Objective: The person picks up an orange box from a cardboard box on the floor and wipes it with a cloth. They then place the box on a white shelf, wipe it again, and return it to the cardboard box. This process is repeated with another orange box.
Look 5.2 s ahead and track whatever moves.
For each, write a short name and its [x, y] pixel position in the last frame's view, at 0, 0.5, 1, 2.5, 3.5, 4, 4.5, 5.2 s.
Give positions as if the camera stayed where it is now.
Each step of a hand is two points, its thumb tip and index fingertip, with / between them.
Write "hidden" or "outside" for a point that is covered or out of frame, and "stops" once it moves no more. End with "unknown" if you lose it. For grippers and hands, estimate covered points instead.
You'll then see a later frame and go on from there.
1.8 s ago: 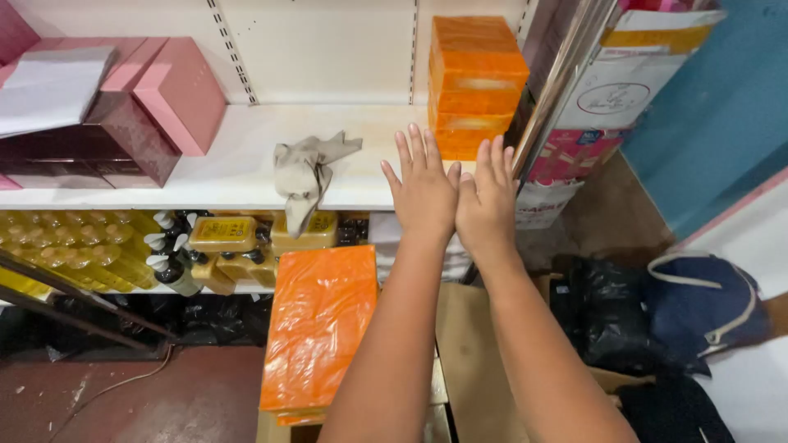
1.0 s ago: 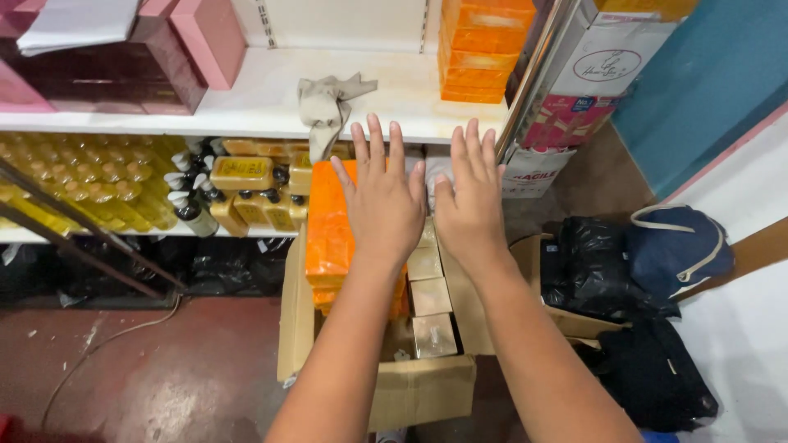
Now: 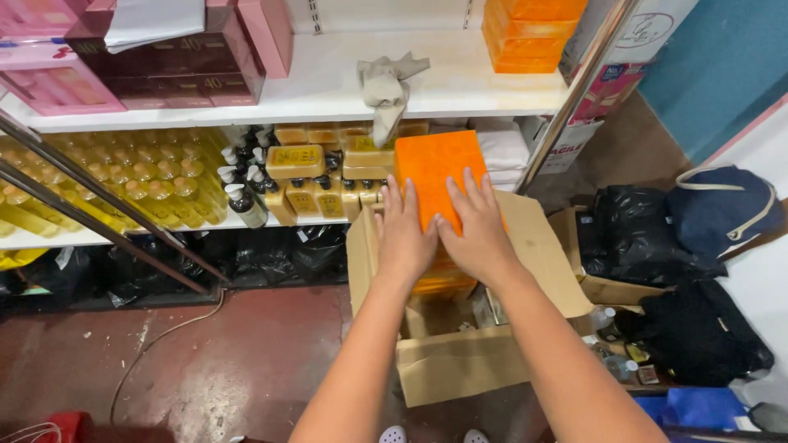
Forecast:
orange wrapped soap pack: [441, 178] [433, 178] [436, 182] [308, 94] [323, 74] [308, 76] [311, 71] [321, 75]
left hand: [438, 218]/[406, 181] [428, 202]/[387, 178] [426, 198]/[387, 171] [298, 107]/[283, 82] [313, 87]/[310, 66] [296, 81]/[300, 68] stops
right hand: [440, 222]/[451, 180] [434, 213]/[441, 183] [445, 185]/[471, 160] [316, 111]/[331, 90] [325, 84]/[343, 67] [312, 85]/[330, 69] [318, 78]/[330, 65] [379, 74]/[386, 59]

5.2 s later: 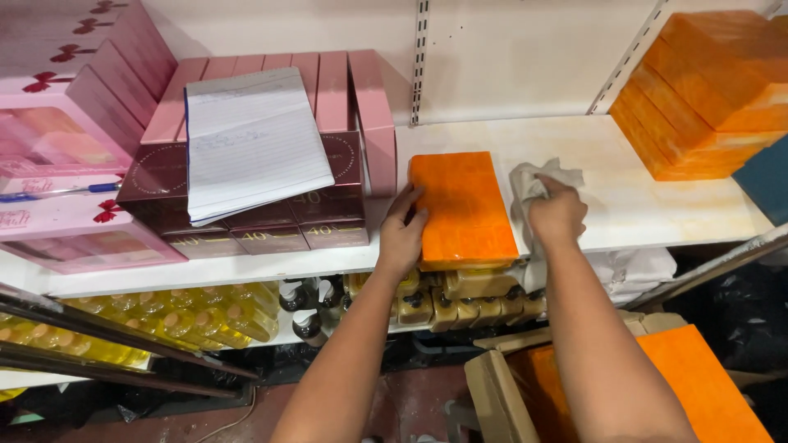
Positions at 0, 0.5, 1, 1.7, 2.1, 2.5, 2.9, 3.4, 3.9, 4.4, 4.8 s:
orange wrapped soap pack: [462, 208] [447, 228] [483, 199] [480, 193] [465, 214] [457, 215] [480, 205] [474, 212] [450, 213] [455, 213] [480, 217]
light grey cloth: [536, 197] [468, 180] [467, 208] [481, 222] [489, 174] [499, 193] [474, 233] [459, 253] [481, 213] [479, 170] [481, 189]
left hand: [424, 210]/[421, 187] [426, 203]/[416, 179] [419, 195]/[412, 173] [424, 197]/[415, 172] [437, 210]/[441, 186] [435, 210]/[439, 189] [438, 205]/[442, 189] [436, 213]/[436, 196] [434, 209]/[437, 191] [438, 207]/[412, 173] [430, 210]/[416, 186]
right hand: [537, 201]/[539, 177] [445, 205]/[436, 179] [432, 227]/[425, 202] [434, 221]/[430, 206] [487, 184]/[492, 158] [489, 212]/[493, 184] [462, 263]/[459, 231] [438, 290]/[431, 260] [473, 244]/[471, 220] [492, 190]/[486, 173] [409, 162]/[408, 154]

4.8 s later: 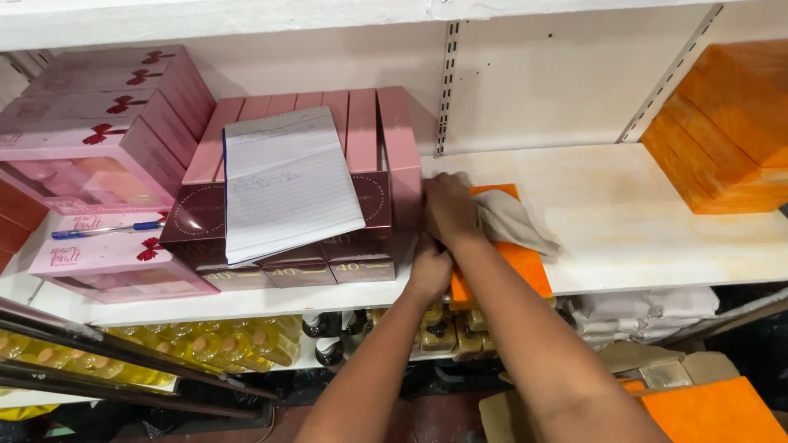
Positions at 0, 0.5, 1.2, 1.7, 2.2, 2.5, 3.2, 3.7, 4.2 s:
orange wrapped soap pack: [505, 252] [485, 248] [483, 239] [499, 242] [478, 252] [501, 249] [498, 260] [510, 242] [482, 256]
light grey cloth: [505, 219] [530, 194] [571, 338] [563, 231] [484, 220] [556, 212] [569, 241] [520, 272] [553, 258]
left hand: [452, 245]/[437, 219] [450, 247]/[464, 229] [531, 327]/[523, 253] [532, 291]/[546, 242] [497, 274]/[481, 232] [478, 279]/[471, 233] [450, 227]/[444, 212] [438, 237]/[440, 222] [448, 233]/[425, 210]
right hand: [431, 195]/[430, 187] [523, 201]/[524, 198] [557, 273]/[557, 271] [572, 219]/[562, 196] [505, 230]/[485, 211] [586, 208]/[583, 186] [576, 217]/[581, 198] [443, 286]/[441, 249] [499, 257]/[509, 232]

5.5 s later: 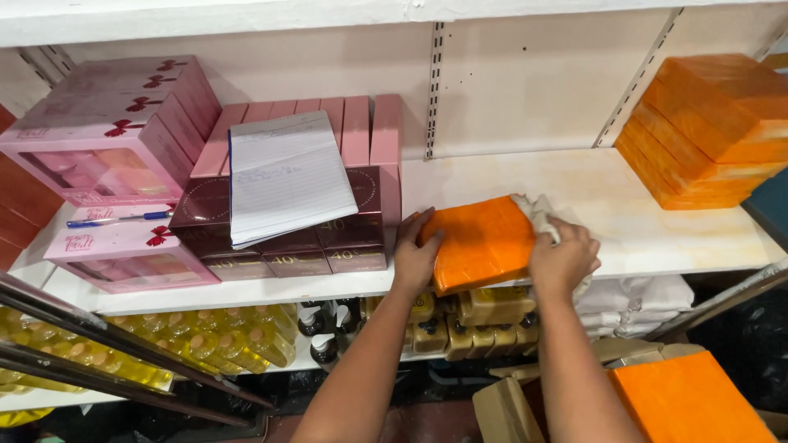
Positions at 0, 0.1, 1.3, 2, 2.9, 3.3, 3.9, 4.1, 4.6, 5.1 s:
orange wrapped soap pack: [480, 244] [469, 243] [478, 245] [479, 250] [492, 216] [490, 213] [484, 224] [488, 225] [482, 228] [513, 192]
light grey cloth: [542, 221] [531, 228] [535, 221] [504, 218] [562, 188] [578, 178] [537, 184] [564, 174] [535, 178] [476, 185]
left hand: [441, 233]/[433, 210] [440, 234]/[432, 212] [452, 255]/[412, 237] [460, 237]/[441, 221] [487, 192]/[452, 174] [480, 212]/[446, 195] [492, 224]/[462, 190] [491, 223]/[462, 192] [493, 220]/[464, 187] [473, 203]/[462, 181]
right hand: [547, 234]/[550, 219] [509, 252]/[507, 233] [521, 238]/[536, 212] [503, 256]/[489, 224] [543, 218]/[566, 177] [572, 210]/[601, 174] [559, 218]/[534, 190] [581, 209]/[569, 173] [542, 205]/[518, 184] [488, 232]/[454, 203]

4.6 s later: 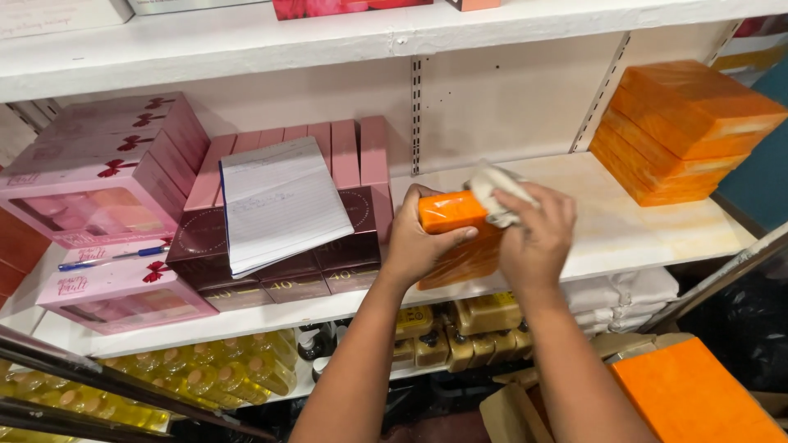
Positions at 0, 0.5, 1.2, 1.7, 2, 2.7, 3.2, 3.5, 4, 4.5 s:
orange wrapped soap pack: [463, 240] [489, 204] [451, 236] [447, 238] [466, 230] [460, 234] [469, 248] [469, 269] [453, 285] [457, 316]
light grey cloth: [497, 193] [440, 208] [480, 199] [492, 201] [535, 209] [527, 247] stops
left hand: [473, 231]/[443, 203] [453, 217]/[441, 197] [458, 226]/[436, 202] [459, 231]/[436, 203] [460, 250]/[430, 225] [451, 263]/[430, 241] [422, 241]/[437, 245] [425, 263]/[443, 266] [436, 300]/[423, 281] [432, 335]/[415, 293]
right hand: [516, 214]/[491, 196] [468, 243]/[434, 219] [504, 234]/[479, 203] [502, 230]/[487, 203] [530, 240]/[537, 207] [518, 222]/[494, 216] [510, 241]/[509, 221] [512, 260]/[508, 240] [494, 311]/[501, 263] [512, 338]/[513, 293]

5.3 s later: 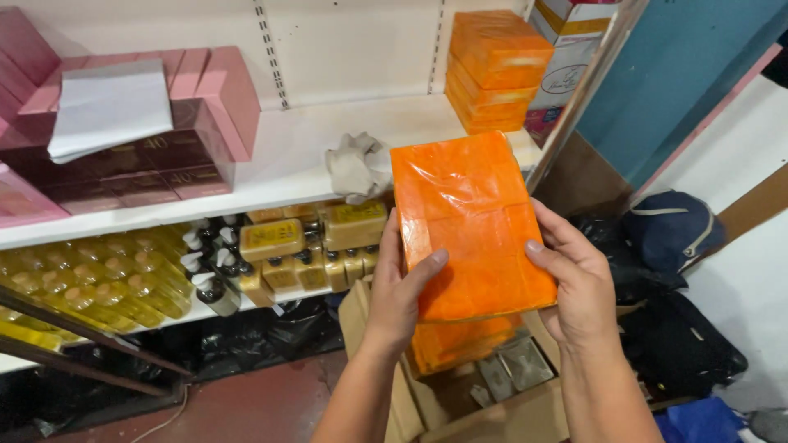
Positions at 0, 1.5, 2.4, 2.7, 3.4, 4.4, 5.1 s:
orange wrapped soap pack: [469, 226] [564, 177] [604, 100] [584, 88] [549, 68] [552, 41] [541, 39]
left hand: [434, 251]/[407, 205] [542, 203]/[486, 158] [583, 118]/[540, 98] [544, 105]/[519, 88] [507, 69]/[497, 58] [503, 46]/[503, 38] [516, 71]/[502, 62]
right hand: [530, 245]/[527, 205] [637, 221]/[606, 208] [649, 130]/[626, 122] [622, 123]/[606, 114] [575, 100]/[571, 90] [558, 73]/[579, 55] [536, 92]/[566, 72]

